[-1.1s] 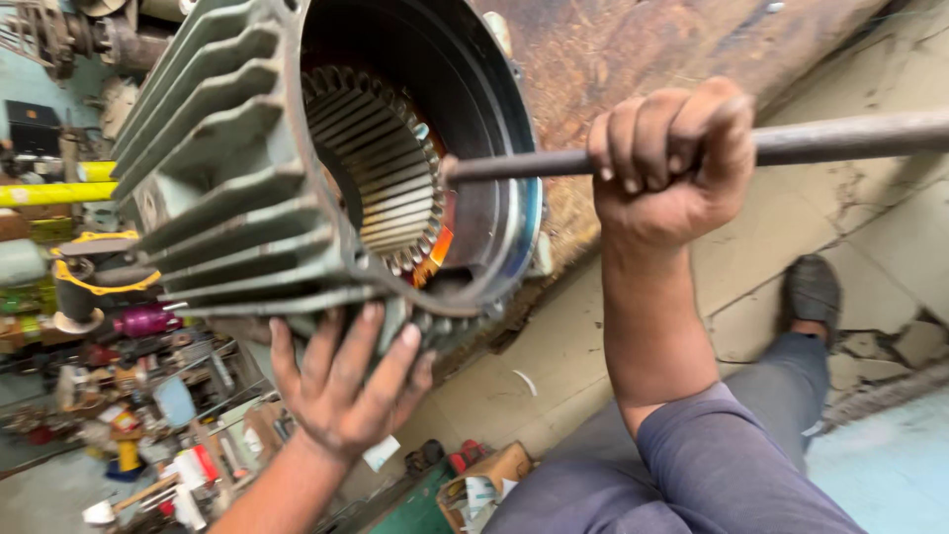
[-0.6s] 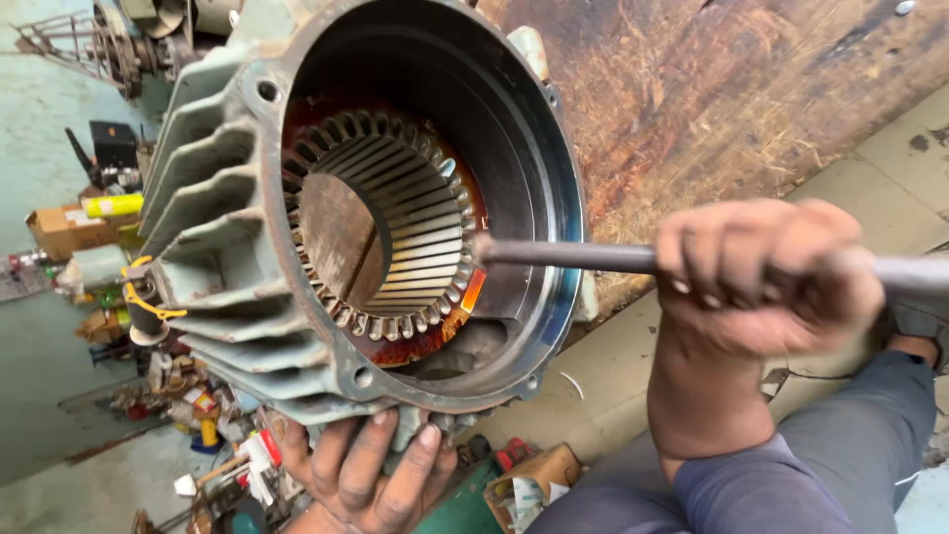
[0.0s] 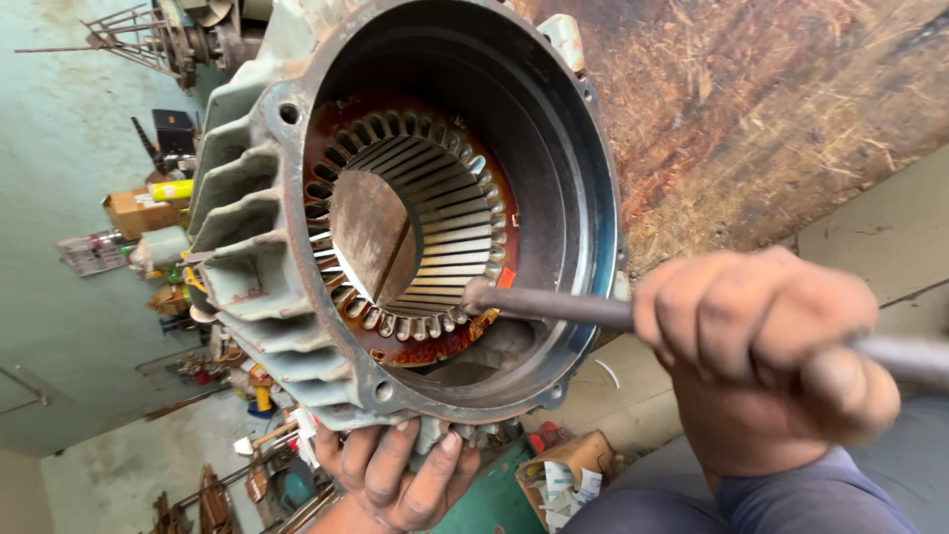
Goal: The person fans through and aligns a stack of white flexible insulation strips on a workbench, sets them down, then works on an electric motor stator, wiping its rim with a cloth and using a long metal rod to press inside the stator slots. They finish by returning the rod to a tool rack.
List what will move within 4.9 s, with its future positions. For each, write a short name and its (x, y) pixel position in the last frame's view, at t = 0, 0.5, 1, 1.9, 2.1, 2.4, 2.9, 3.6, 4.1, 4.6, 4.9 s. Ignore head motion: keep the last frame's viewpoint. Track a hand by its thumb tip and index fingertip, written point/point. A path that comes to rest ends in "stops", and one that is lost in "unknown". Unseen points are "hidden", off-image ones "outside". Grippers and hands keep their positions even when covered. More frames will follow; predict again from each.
long metal rod: (697, 326) (655, 333) (651, 288) (684, 60) (691, 25) outside (766, 33) (784, 140) outside hidden hidden
left hand: (472, 447)/(454, 443) (466, 454)/(446, 450) (465, 445)/(451, 444) (475, 442)/(461, 432) (476, 442)/(462, 431) (479, 433)/(468, 425) (482, 428)/(472, 416) (481, 427)/(472, 411) (495, 411)/(500, 391) (534, 416)/(527, 378) (814, 402)/(798, 326)
right hand: (793, 351)/(756, 368) (741, 388)/(707, 389) (694, 328)/(668, 340) (647, 35)/(623, 124) outside/(629, 77) outside/(668, 24) outside/(720, 64) (810, 80)/(761, 151) outside/(923, 167) unknown

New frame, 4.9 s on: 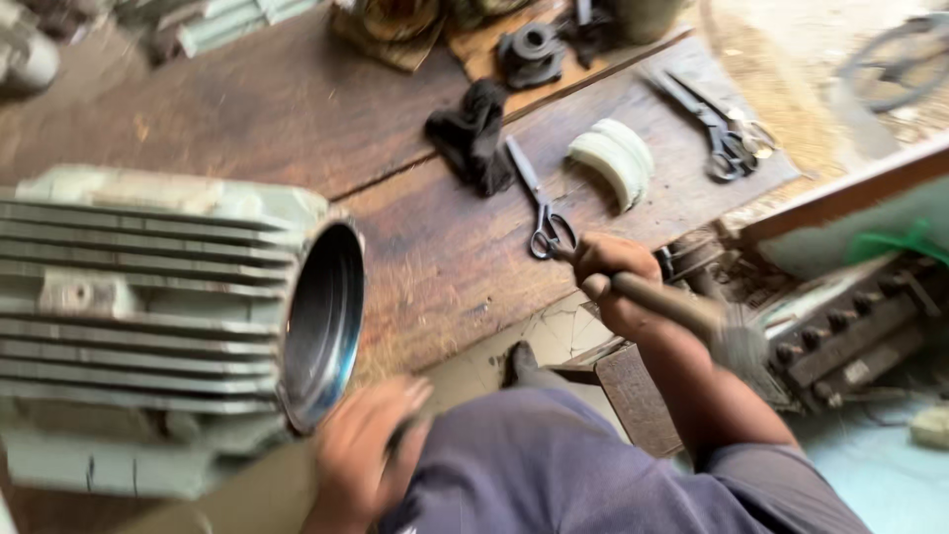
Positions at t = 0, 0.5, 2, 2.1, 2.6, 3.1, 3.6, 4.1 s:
long metal rod: (645, 292) (558, 325) (553, 427) (552, 410) (480, 262) hidden hidden hidden
left hand: (414, 419)/(413, 396) (530, 262)/(544, 288) (560, 446)/(567, 428) (563, 436)/(579, 417) (477, 355)/(488, 302) (473, 371)/(494, 314) (486, 376)/(499, 322) (489, 374)/(499, 321)
right hand: (586, 286)/(585, 281) (598, 359)/(581, 324) (585, 459)/(596, 449) (562, 460)/(571, 456) (486, 298)/(487, 295) (487, 263)/(491, 256) (518, 308)/(528, 302) (546, 289)/(557, 281)

